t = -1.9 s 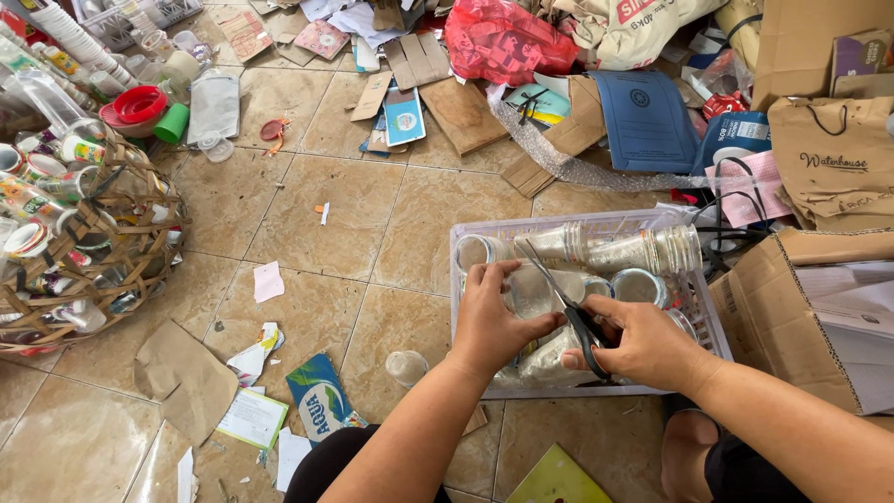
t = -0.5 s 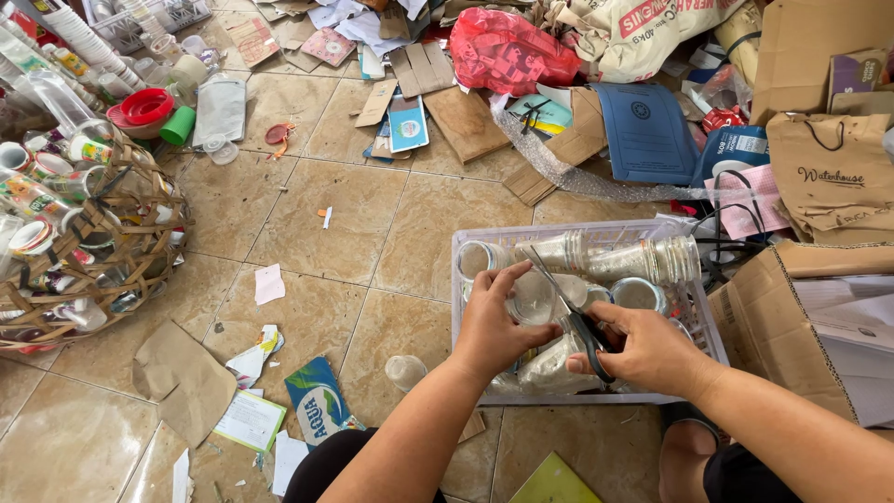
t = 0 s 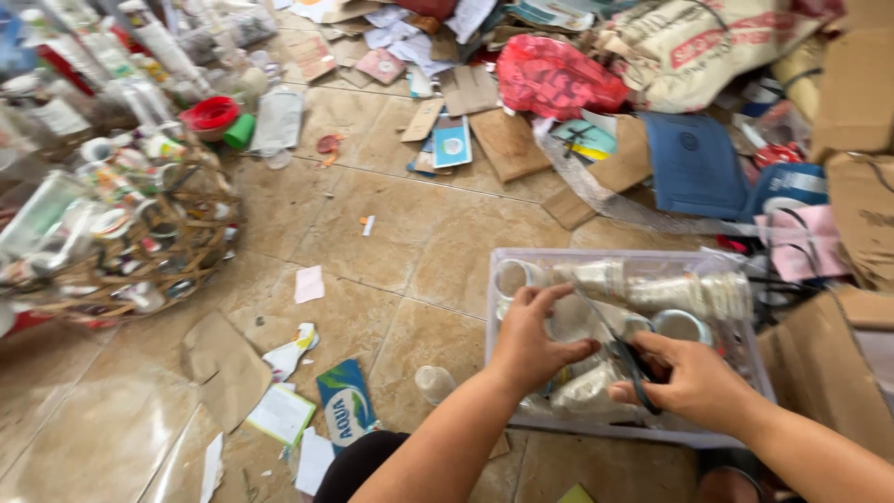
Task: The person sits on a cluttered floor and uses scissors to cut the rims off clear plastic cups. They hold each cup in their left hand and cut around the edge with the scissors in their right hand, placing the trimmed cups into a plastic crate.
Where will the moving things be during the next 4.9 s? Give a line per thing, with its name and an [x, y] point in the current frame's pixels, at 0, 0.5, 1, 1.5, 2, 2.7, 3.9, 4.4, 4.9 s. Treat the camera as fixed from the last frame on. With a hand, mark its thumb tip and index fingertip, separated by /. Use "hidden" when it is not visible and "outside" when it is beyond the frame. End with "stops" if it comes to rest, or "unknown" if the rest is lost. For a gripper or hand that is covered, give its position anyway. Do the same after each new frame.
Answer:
left hand: [596, 351]/[572, 289] [589, 344]/[555, 276] [591, 345]/[561, 280] [590, 348]/[564, 278] [586, 346]/[555, 276] [582, 350]/[553, 281] [595, 350]/[569, 286] [596, 351]/[572, 288] [597, 356]/[577, 291]

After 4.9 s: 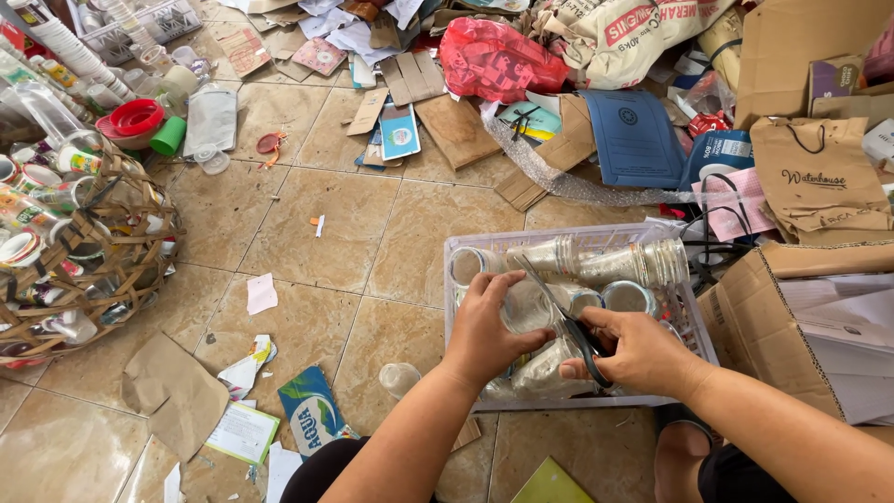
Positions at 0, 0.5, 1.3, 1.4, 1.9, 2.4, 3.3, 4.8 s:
black-handled scissors: [568, 323] [568, 319] [594, 281] [597, 280] [607, 269] [608, 271] [572, 316] [577, 318]
clear plastic cup: [527, 306] [525, 306] [553, 313] [557, 315] [545, 301] [560, 312] [514, 287] [516, 290]
left hand: [546, 336]/[523, 272] [546, 339]/[523, 275] [568, 354]/[546, 276] [563, 355]/[548, 277] [560, 333]/[529, 265] [574, 363]/[554, 273] [560, 313]/[495, 256] [558, 317]/[497, 261]
right hand: [561, 371]/[577, 350] [563, 370]/[580, 347] [576, 320]/[584, 316] [577, 314]/[586, 312] [581, 302]/[592, 301] [591, 307]/[597, 308] [562, 365]/[574, 355] [566, 365]/[587, 360]

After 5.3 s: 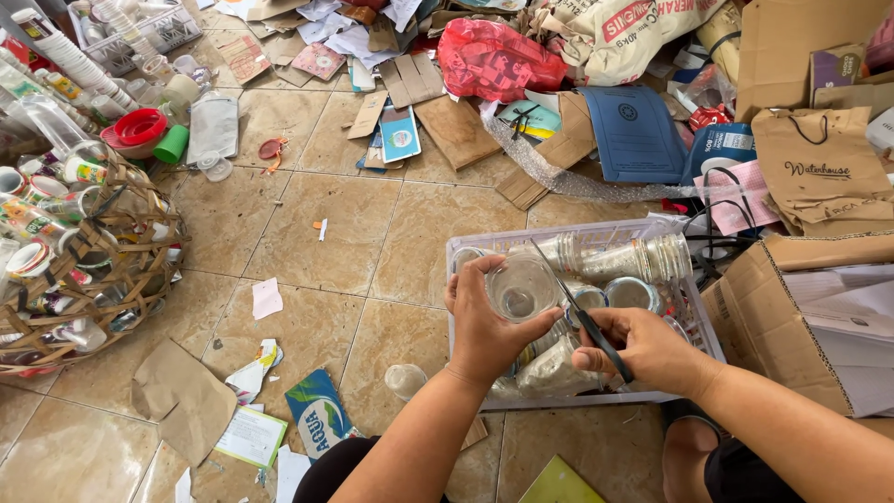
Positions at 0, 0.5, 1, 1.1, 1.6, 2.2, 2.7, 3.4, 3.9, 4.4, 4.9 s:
black-handled scissors: [581, 312] [581, 309] [581, 309] [581, 310] [585, 310] [576, 324] [572, 325] [573, 326] [572, 326] [573, 323] [616, 272]
clear plastic cup: [520, 288] [519, 287] [518, 287] [518, 288] [503, 276] [508, 290] [507, 291] [502, 289] [503, 288] [504, 289] [546, 306]
left hand: [562, 315]/[502, 261] [559, 317]/[501, 258] [561, 319]/[504, 256] [560, 319]/[503, 254] [539, 306]/[485, 245] [534, 319]/[503, 254] [537, 319]/[500, 257] [537, 318]/[492, 258] [534, 317]/[491, 257] [532, 317]/[493, 256] [559, 348]/[544, 268]
right hand: [574, 362]/[592, 356] [577, 361]/[591, 353] [576, 359]/[591, 352] [578, 358]/[592, 351] [574, 360]/[590, 335] [578, 368]/[594, 345] [579, 365]/[597, 346] [575, 367]/[598, 353] [573, 371]/[599, 354] [572, 366]/[600, 352] [584, 306]/[593, 303]

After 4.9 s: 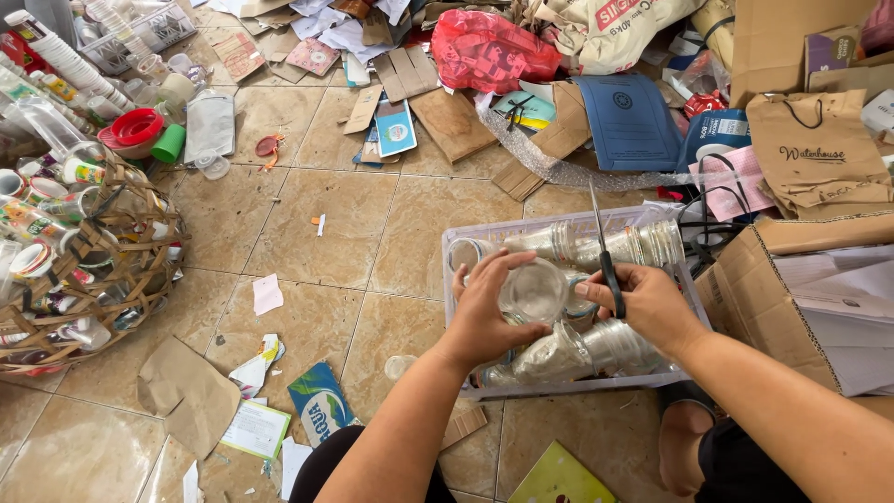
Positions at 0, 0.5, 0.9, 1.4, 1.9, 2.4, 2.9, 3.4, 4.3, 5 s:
black-handled scissors: [606, 257] [604, 259] [577, 266] [571, 280] [603, 276] [635, 262] [597, 294] [615, 258] [575, 255] [601, 227]
clear plastic cup: [532, 292] [544, 296] [415, 310] [404, 364] [413, 371] [409, 371] stops
clear plastic cup with white rim: hidden hidden hidden hidden hidden hidden hidden [574, 293] [574, 293] [556, 287]
left hand: [551, 334]/[534, 256] [524, 330]/[508, 270] [410, 331]/[392, 304] [385, 361]/[382, 342] [405, 393]/[400, 378] [443, 324]/[434, 306] [612, 320]/[583, 310] [554, 303]/[544, 286] [539, 301]/[532, 290] [578, 311]/[549, 254]
right hand: [575, 292]/[585, 289] [587, 288]/[592, 288] [560, 297]/[565, 299] [560, 322]/[577, 318] [584, 316]/[606, 306] [623, 306]/[640, 291] [587, 338]/[601, 316] [610, 303]/[621, 285] [594, 276]/[585, 264] [576, 261]/[583, 255]

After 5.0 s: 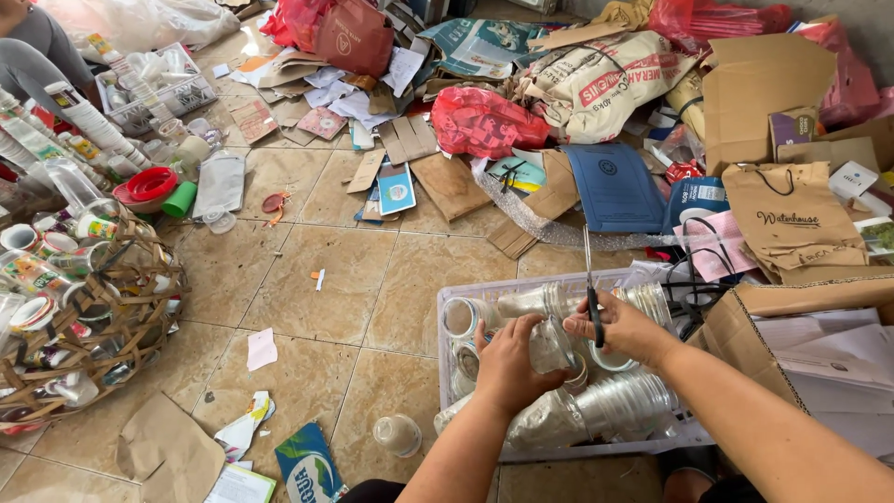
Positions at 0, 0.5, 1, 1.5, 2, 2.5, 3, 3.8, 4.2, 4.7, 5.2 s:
black-handled scissors: [591, 292] [584, 306] [610, 295] [608, 362] [584, 374] [579, 375] [586, 372] [581, 371] [583, 366] [589, 337] [575, 357]
clear plastic cup with white rim: [549, 348] [551, 344] [528, 322] [519, 316] [522, 342] [516, 344] [512, 342] [521, 343] [522, 340] [527, 325] [523, 339]
short stack of clear plastic cups: [564, 348] [573, 338] [591, 343] [613, 347] stops
left hand: [570, 375]/[542, 317] [555, 376]/[534, 319] [558, 350]/[513, 293] [543, 349]/[501, 290] [549, 376]/[517, 313] [538, 374]/[510, 313] [532, 372]/[506, 311] [533, 370]/[510, 316] [535, 366]/[512, 314] [543, 358]/[518, 294] [532, 367]/[515, 307]
right hand: [567, 324]/[574, 318] [570, 339]/[581, 314] [596, 328]/[613, 312] [607, 421]/[609, 378] [576, 425]/[604, 406] [574, 425]/[597, 404] [583, 422]/[599, 399] [572, 417]/[597, 400] [577, 407]/[596, 395] [574, 384]/[588, 364] [561, 414]/[591, 389]

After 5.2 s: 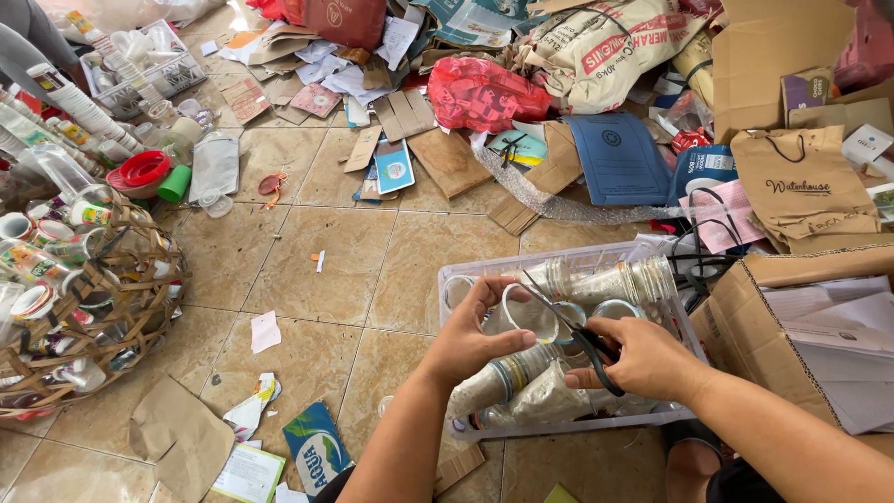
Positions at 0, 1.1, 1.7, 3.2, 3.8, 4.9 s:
clear plastic cup with white rim: [525, 316] [521, 310] [513, 296] [517, 300] stops
left hand: [534, 344]/[516, 283] [526, 345]/[512, 285] [540, 326]/[493, 271] [547, 325]/[501, 276] [551, 326]/[499, 278] [548, 326]/[504, 284]
right hand: [565, 390]/[594, 363] [557, 381]/[591, 368] [567, 373]/[574, 374] [553, 375]/[562, 378] [552, 373]/[558, 373] [551, 373]/[573, 376]

